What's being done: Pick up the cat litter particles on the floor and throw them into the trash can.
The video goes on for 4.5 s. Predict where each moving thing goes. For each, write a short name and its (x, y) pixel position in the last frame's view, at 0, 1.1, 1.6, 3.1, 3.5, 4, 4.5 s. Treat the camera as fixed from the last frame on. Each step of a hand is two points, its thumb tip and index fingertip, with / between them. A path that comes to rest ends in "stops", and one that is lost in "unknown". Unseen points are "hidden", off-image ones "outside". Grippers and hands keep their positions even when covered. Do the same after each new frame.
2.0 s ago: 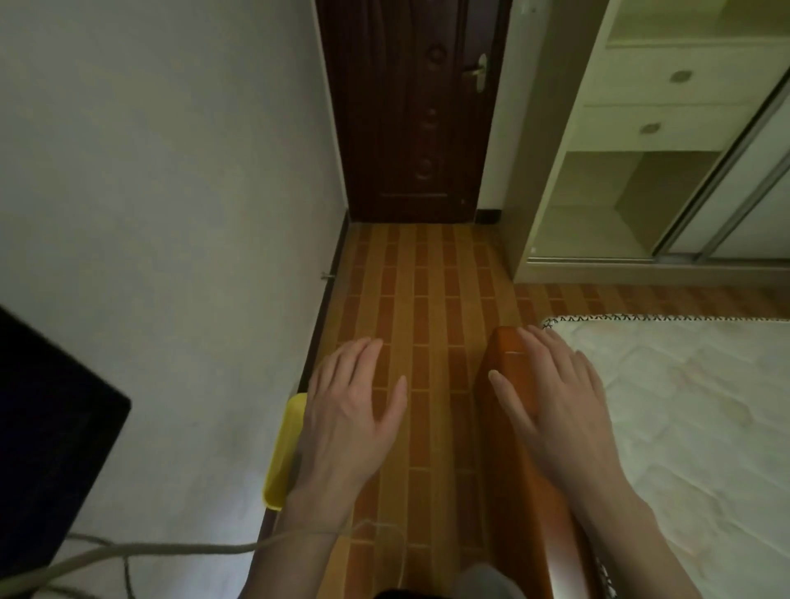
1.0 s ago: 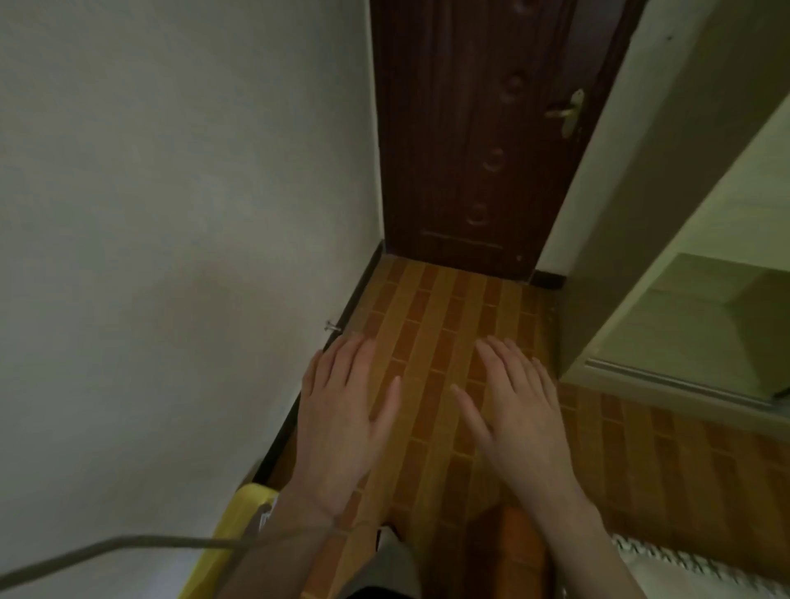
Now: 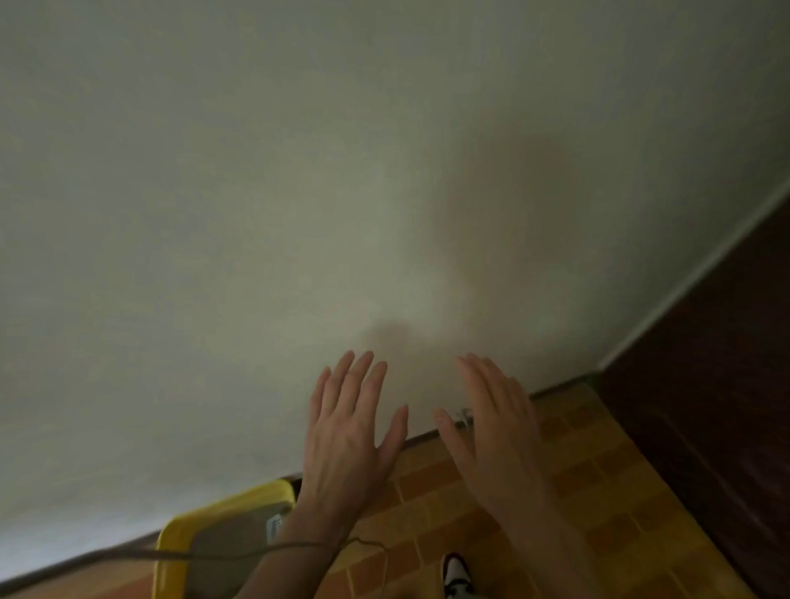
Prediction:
left hand: (399, 406)/(379, 367) outside outside outside outside outside outside
right hand: (439, 406)/(458, 358) outside outside outside outside outside outside

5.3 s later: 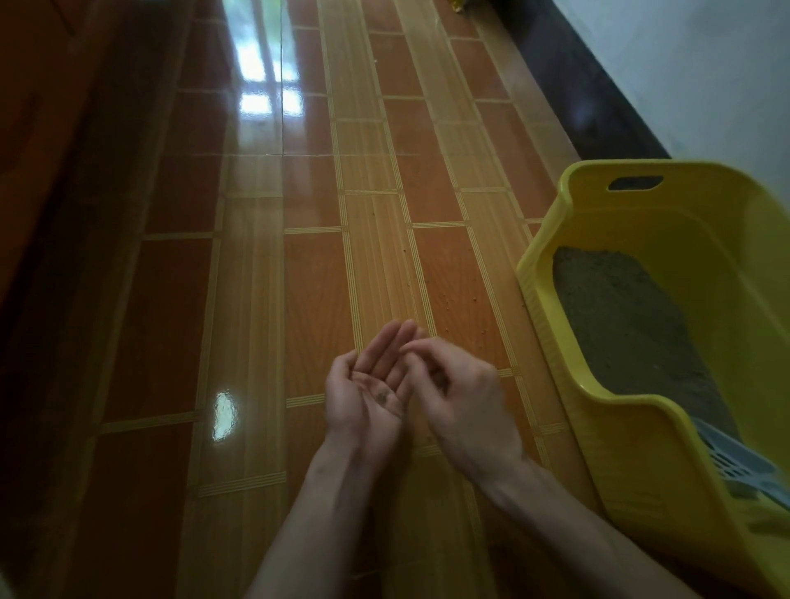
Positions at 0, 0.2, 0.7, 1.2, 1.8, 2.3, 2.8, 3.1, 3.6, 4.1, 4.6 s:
small bunch of gray litter particles: (381, 398) (371, 397) (369, 402) (370, 400) (372, 405) (366, 398) (360, 391) (356, 395) (361, 393) (366, 391) (356, 394)
left hand: (365, 351)/(407, 331) (360, 353)/(397, 330) (356, 361)/(394, 337) (365, 357)/(397, 333) (360, 363)/(398, 340) (371, 349)/(408, 326) (357, 349)/(391, 327) (351, 353)/(386, 329) (363, 349)/(396, 322) (360, 348)/(398, 325) (354, 352)/(389, 328)
right hand: (409, 358)/(401, 352) (466, 327)/(477, 329) (486, 327)/(485, 344) (436, 353)/(448, 364) (434, 366)/(438, 382) (375, 362)/(382, 373) (471, 276)/(486, 286) (483, 295)/(477, 307) (362, 369)/(374, 382) (445, 307)/(446, 326) (438, 280)/(449, 295)

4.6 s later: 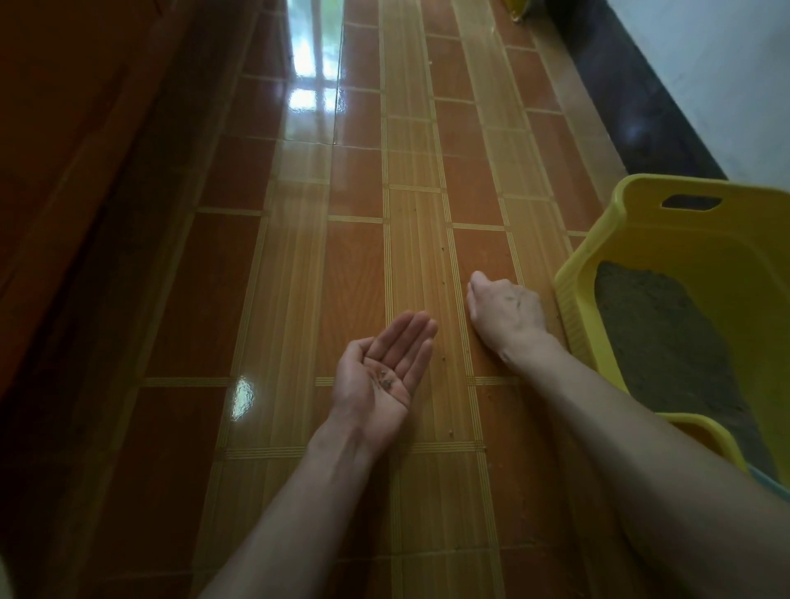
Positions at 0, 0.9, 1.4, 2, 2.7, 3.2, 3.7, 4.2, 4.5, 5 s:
small bunch of gray litter particles: (385, 380) (388, 387) (393, 398) (408, 408) (382, 425) (386, 428) (395, 431) (394, 432) (395, 430) (397, 425)
left hand: (388, 339)/(424, 319) (390, 346)/(430, 326) (391, 358)/(430, 338) (404, 370)/(442, 347) (379, 384)/(416, 359) (383, 390)/(422, 369) (397, 389)/(433, 373) (395, 390)/(431, 371) (395, 389)/(432, 368) (396, 383)/(435, 364)
right hand: (474, 280)/(483, 297) (474, 334)/(496, 353) (494, 370)/(490, 382) (419, 372)/(426, 386) (434, 428)/(465, 430) (459, 398)/(460, 413) (502, 386)/(495, 410) (474, 462)/(508, 468) (488, 433)/(494, 447) (479, 392)/(489, 408)

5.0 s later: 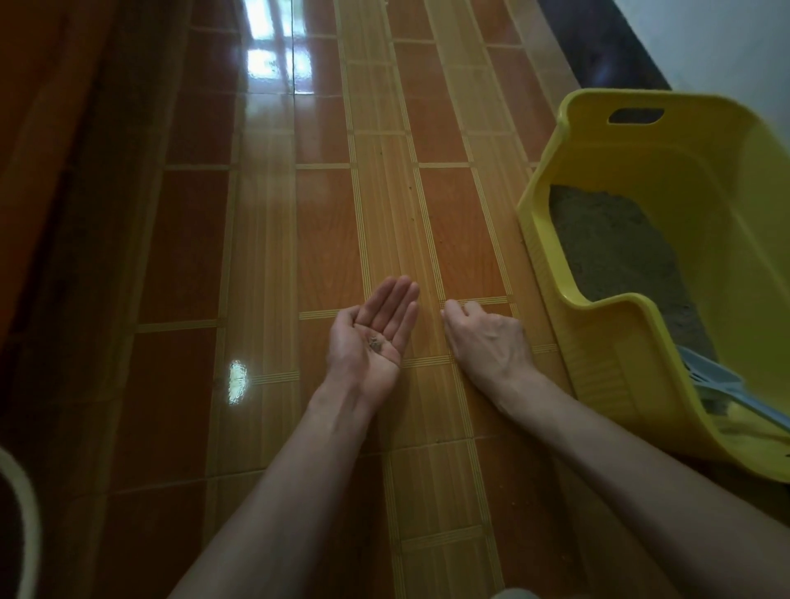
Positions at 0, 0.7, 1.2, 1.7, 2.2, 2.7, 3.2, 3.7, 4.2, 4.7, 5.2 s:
small bunch of gray litter particles: (375, 343) (366, 343) (364, 345) (377, 345) (362, 289) hidden hidden hidden hidden hidden hidden
left hand: (372, 308)/(405, 285) (363, 309)/(395, 285) (359, 309)/(392, 286) (373, 311)/(407, 288) (356, 245)/(404, 218) unknown
right hand: (451, 313)/(460, 326) (496, 287)/(495, 308) (501, 300)/(492, 313) (493, 302)/(491, 320) (479, 221)/(477, 252) unknown

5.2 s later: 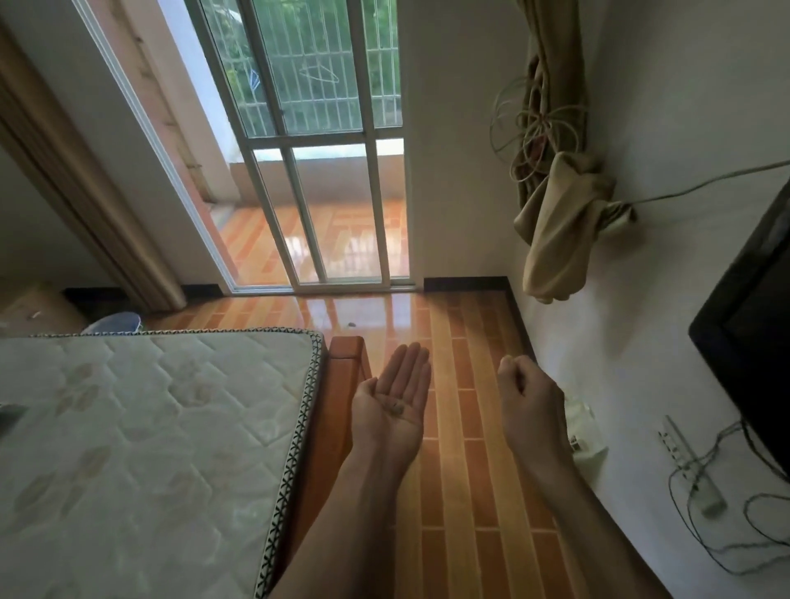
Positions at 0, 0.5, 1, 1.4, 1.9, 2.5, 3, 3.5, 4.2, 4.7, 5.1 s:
small bunch of gray litter particles: (395, 406) (378, 281) (362, 219) (359, 194) (328, 171) (259, 167) (213, 175) (163, 179) (91, 202) (30, 231) (33, 266)
left hand: (387, 377)/(416, 353) (371, 265)/(389, 246) (356, 208)/(369, 194) (352, 186)/(362, 173) (320, 166)/(325, 153) (246, 163)/(249, 152) (198, 169)/(200, 162) (148, 176)/(146, 168) (73, 200)/(69, 193) (10, 233)/(7, 224) (13, 269)/(17, 261)
right hand: (502, 361)/(494, 387) (451, 241)/(446, 258) (408, 179)/(405, 193) (390, 161)/(389, 172) (350, 136)/(356, 141) (272, 133)/(279, 136) (219, 140)/(230, 144) (167, 146)/(178, 149) (89, 168)/(101, 172) (38, 194)/(48, 195) (34, 231)/(41, 229)

